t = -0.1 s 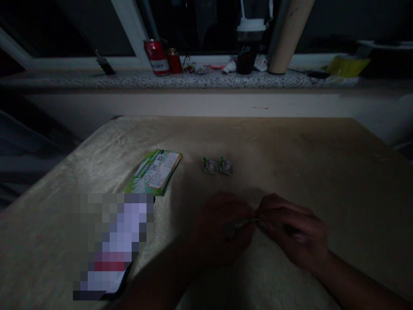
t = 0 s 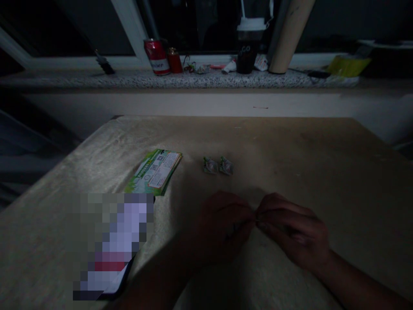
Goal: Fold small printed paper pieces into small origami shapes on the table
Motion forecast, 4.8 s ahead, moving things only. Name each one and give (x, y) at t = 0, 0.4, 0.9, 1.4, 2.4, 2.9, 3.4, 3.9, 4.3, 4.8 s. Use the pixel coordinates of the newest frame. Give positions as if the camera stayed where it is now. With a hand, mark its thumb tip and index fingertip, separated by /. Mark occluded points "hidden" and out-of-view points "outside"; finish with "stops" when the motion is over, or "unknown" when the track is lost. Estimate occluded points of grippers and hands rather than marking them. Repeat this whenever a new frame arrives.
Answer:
small printed paper square: (253, 222) (256, 221) (254, 219) (254, 222) (250, 227) (250, 229) (248, 224) (230, 202) (245, 217) (247, 221)
left hand: (253, 223)/(257, 223) (253, 222)/(255, 223) (248, 217)/(251, 218) (247, 216)/(250, 218) (251, 215)/(254, 219) (248, 211)/(251, 216) (242, 205)/(244, 211) (223, 187)/(225, 191) (240, 198)/(240, 203) (250, 207)/(246, 214)
right hand: (262, 224)/(256, 226) (263, 225)/(257, 225) (265, 219)/(263, 220) (265, 219)/(258, 220) (257, 222)/(252, 224) (257, 218)/(258, 228) (254, 217)/(259, 229) (260, 218)/(264, 230) (256, 213)/(255, 221) (256, 217)/(257, 224)

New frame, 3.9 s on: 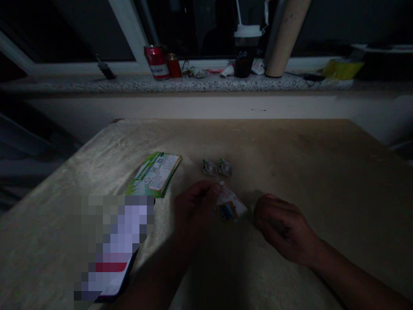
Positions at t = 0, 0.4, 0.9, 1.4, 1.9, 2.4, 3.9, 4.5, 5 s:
small printed paper square: (229, 203) (243, 218) (246, 222) (250, 217) (254, 220) (255, 222) (250, 224) stops
left hand: (222, 188)/(224, 192) (239, 199)/(239, 204) (248, 209)/(245, 215) (249, 219)/(250, 220) (250, 223)/(253, 223) (252, 226)/(254, 224) (250, 217)/(252, 222) (244, 214)/(247, 218) (245, 216)/(250, 220)
right hand: (258, 219)/(262, 231) (255, 214)/(254, 222) (255, 218)/(256, 225) (258, 221)/(257, 223) (260, 221)/(258, 222) (259, 222)/(258, 225) (258, 219)/(256, 221) (261, 216)/(261, 219) (257, 218)/(256, 218)

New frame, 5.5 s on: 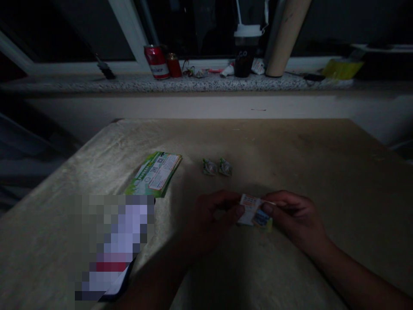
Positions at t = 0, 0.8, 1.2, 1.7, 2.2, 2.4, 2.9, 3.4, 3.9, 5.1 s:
small printed paper square: (255, 212) (260, 224) (262, 215) (261, 217) (260, 223) (260, 221) (259, 219) (257, 223) (258, 225) (253, 221)
left hand: (245, 210)/(247, 204) (248, 215)/(251, 219) (247, 215)/(252, 213) (248, 216)/(248, 222) (250, 225)/(247, 229) (255, 226)/(255, 223) (251, 219)/(251, 219) (252, 220)/(251, 223) (255, 225)/(254, 227) (245, 213)/(245, 215)
right hand: (262, 208)/(261, 206) (261, 211)/(258, 212) (265, 204)/(262, 204) (263, 206)/(260, 205) (260, 216)/(258, 216) (265, 212)/(260, 212) (270, 213)/(265, 214) (263, 221)/(260, 220) (262, 224)/(262, 226) (261, 221)/(260, 220)

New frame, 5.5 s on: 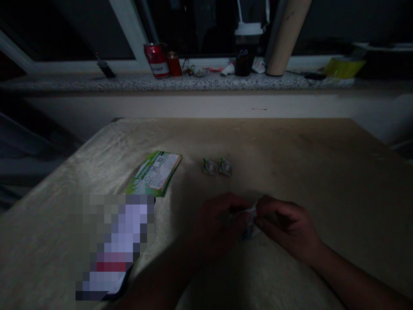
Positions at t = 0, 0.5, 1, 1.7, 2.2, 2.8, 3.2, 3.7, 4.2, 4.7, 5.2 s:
small printed paper square: (250, 221) (250, 226) (244, 219) (261, 219) (265, 221) (260, 215) (260, 216) (260, 219) (263, 216) (261, 221) (252, 226)
left hand: (250, 215)/(251, 213) (249, 213)/(248, 219) (243, 201)/(239, 204) (242, 212)/(245, 204) (245, 219)/(251, 212) (244, 209)/(241, 199) (243, 210)/(242, 200) (245, 214)/(244, 201) (250, 220)/(253, 219) (247, 217)/(248, 219) (248, 209)/(242, 211)
right hand: (256, 220)/(255, 221) (255, 224)/(253, 227) (256, 221)/(255, 223) (269, 199)/(264, 200) (267, 197)/(264, 196) (264, 201)/(263, 198) (259, 206)/(257, 204) (257, 210)/(254, 210) (260, 210)/(257, 210) (262, 212)/(261, 214) (259, 218)/(259, 225)

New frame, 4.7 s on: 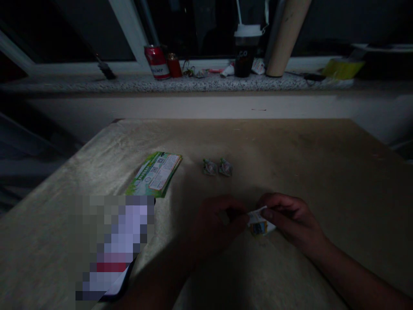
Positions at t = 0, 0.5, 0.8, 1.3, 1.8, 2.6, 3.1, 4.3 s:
small printed paper square: (261, 221) (252, 226) (249, 227) (250, 220) (261, 228) (253, 203) (253, 209) (247, 212)
left hand: (247, 218)/(248, 219) (247, 209)/(242, 211) (248, 208)/(241, 208) (242, 203)/(238, 209) (248, 219)/(248, 206) (246, 208)/(239, 192) (240, 224)/(252, 217) (237, 229)/(246, 225)
right hand: (262, 213)/(261, 214) (259, 219)/(259, 226) (258, 220)/(263, 232) (259, 210)/(257, 218) (258, 209)/(253, 212) (261, 207)/(262, 183) (268, 209)/(259, 211) (255, 217)/(246, 214)

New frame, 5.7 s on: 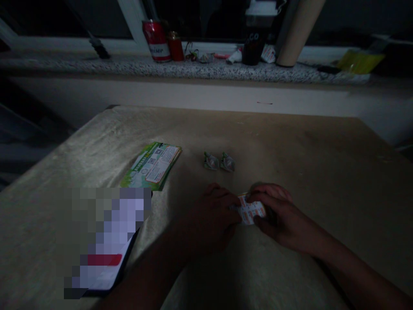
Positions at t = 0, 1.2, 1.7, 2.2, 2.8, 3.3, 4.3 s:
left hand: (238, 224)/(242, 225) (245, 222)/(252, 218) (248, 211)/(242, 209) (244, 209)/(241, 207) (242, 201)/(237, 204) (240, 198)/(235, 202) (239, 197)/(235, 202)

